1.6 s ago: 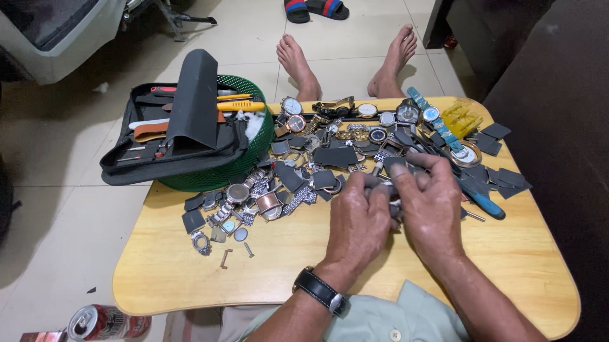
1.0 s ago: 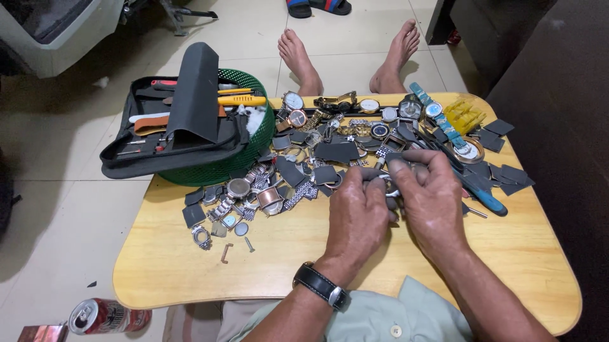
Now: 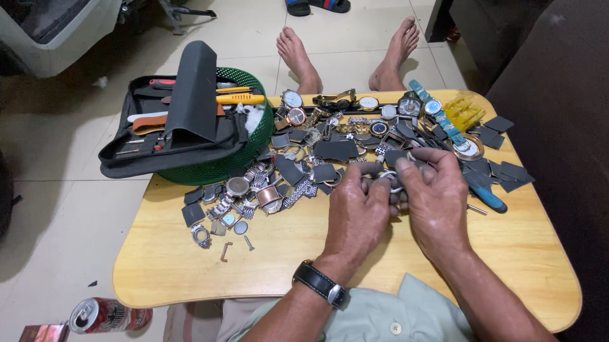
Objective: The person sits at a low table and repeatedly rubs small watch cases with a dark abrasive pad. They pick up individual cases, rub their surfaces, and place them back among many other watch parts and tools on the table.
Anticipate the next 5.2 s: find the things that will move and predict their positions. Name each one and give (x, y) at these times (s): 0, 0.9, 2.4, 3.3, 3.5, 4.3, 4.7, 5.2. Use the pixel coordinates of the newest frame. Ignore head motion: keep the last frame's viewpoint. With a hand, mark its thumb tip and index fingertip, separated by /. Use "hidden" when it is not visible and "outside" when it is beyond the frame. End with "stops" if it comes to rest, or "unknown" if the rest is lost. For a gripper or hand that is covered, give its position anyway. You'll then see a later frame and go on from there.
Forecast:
dark abrasive pad: (397, 182) (398, 186) (395, 186) (393, 190) (400, 186) (390, 194) (392, 195) (395, 185)
left hand: (377, 180)/(381, 169) (382, 184)/(388, 178) (379, 182)/(387, 175) (377, 180)/(383, 170) (385, 189)/(396, 179) (372, 181)/(379, 171) (377, 181)/(384, 179) (382, 186)/(388, 181)
right hand: (406, 163)/(417, 151) (403, 162)/(413, 152) (399, 164)/(413, 153) (395, 165)/(410, 153) (409, 156)/(420, 149) (391, 169)/(398, 162) (398, 168)/(405, 156) (399, 163)/(409, 154)

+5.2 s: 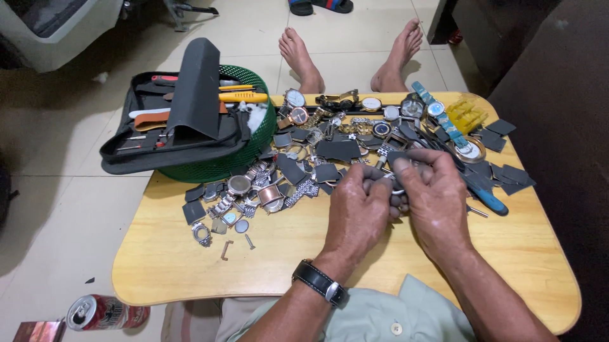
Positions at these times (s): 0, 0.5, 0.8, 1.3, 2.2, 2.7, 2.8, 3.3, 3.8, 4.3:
silver watch case: (393, 184) (405, 193) (404, 191) (397, 192) (401, 189) (398, 179) (395, 179) (393, 189) (396, 181) (399, 188)
left hand: (385, 185)/(391, 181) (389, 189)/(393, 184) (387, 188)/(393, 182) (380, 181)/(380, 169) (384, 182)/(378, 163) (391, 188)/(388, 176) (385, 188)/(384, 175) (376, 183)/(377, 165) (388, 184)/(383, 168) (381, 187)/(390, 174)

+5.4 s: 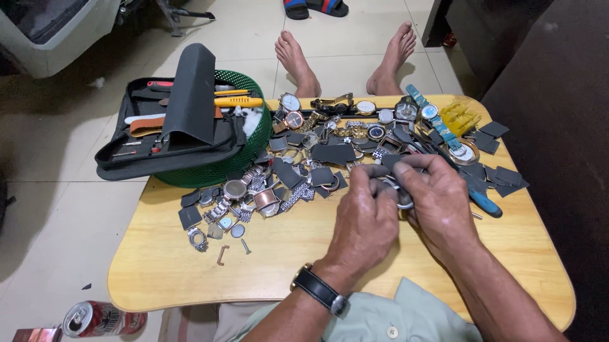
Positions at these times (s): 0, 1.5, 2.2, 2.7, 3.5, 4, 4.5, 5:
left hand: (383, 192)/(384, 170) (387, 191)/(380, 167) (381, 193)/(383, 179) (384, 190)/(388, 182) (374, 183)/(375, 173) (388, 194)/(386, 182) (378, 188)/(376, 176) (388, 191)/(380, 173)
right hand: (400, 165)/(402, 158) (409, 166)/(417, 156) (405, 166)/(411, 157) (403, 165)/(411, 155) (399, 172)/(413, 159) (396, 165)/(405, 157) (393, 176)/(403, 164) (406, 165)/(416, 156)

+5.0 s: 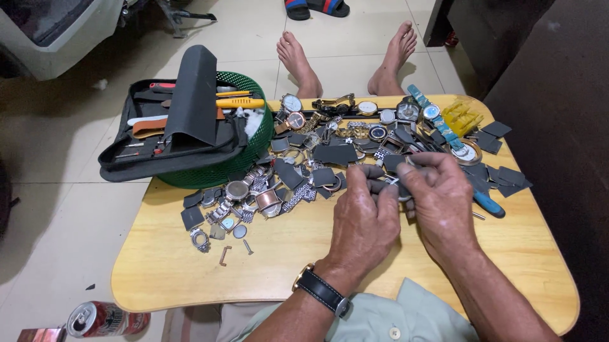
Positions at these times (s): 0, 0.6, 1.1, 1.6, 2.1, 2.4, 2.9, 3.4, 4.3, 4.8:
left hand: (388, 191)/(380, 174) (377, 188)/(367, 166) (384, 197)/(384, 177) (374, 190)/(379, 179) (373, 188)/(372, 176) (382, 193)/(382, 181) (388, 195)/(385, 183) (384, 194)/(385, 181) (379, 189)/(388, 193) (375, 185)/(387, 189)
right hand: (405, 165)/(416, 156) (402, 168)/(411, 159) (404, 164)/(414, 155) (399, 173)/(407, 161) (396, 172)/(404, 160) (392, 176)/(400, 163) (399, 168)/(405, 159) (398, 179)/(407, 165) (405, 167)/(414, 159) (399, 177)/(409, 162)

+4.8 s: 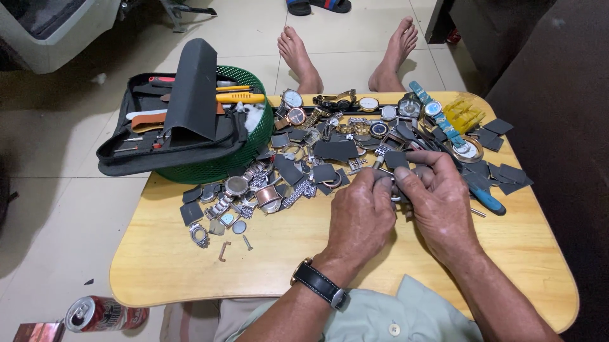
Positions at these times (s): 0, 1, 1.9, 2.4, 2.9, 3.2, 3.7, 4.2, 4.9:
right hand: (401, 173)/(412, 158) (403, 170)/(413, 160) (402, 164)/(405, 159) (408, 161)/(409, 159) (406, 168)/(419, 150) (406, 168)/(416, 148) (406, 163)/(416, 148) (403, 170)/(406, 159) (401, 174)/(411, 154)

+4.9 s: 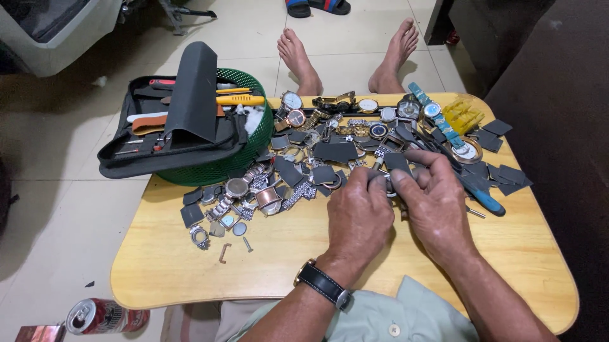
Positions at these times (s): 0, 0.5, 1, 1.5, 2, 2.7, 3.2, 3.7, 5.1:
left hand: (375, 180)/(383, 183) (381, 185)/(386, 185) (371, 181)/(377, 176) (376, 186)/(383, 184) (369, 184)/(376, 171) (380, 189)/(386, 178) (379, 188)/(387, 173) (372, 181)/(375, 174) (374, 185)/(382, 178)
right hand: (399, 175)/(409, 156) (411, 165)/(420, 152) (402, 172)/(415, 152) (402, 165)/(413, 150) (396, 171)/(409, 153) (399, 165)/(408, 150) (404, 165)/(413, 150) (398, 173)/(405, 160) (398, 171)/(412, 150)

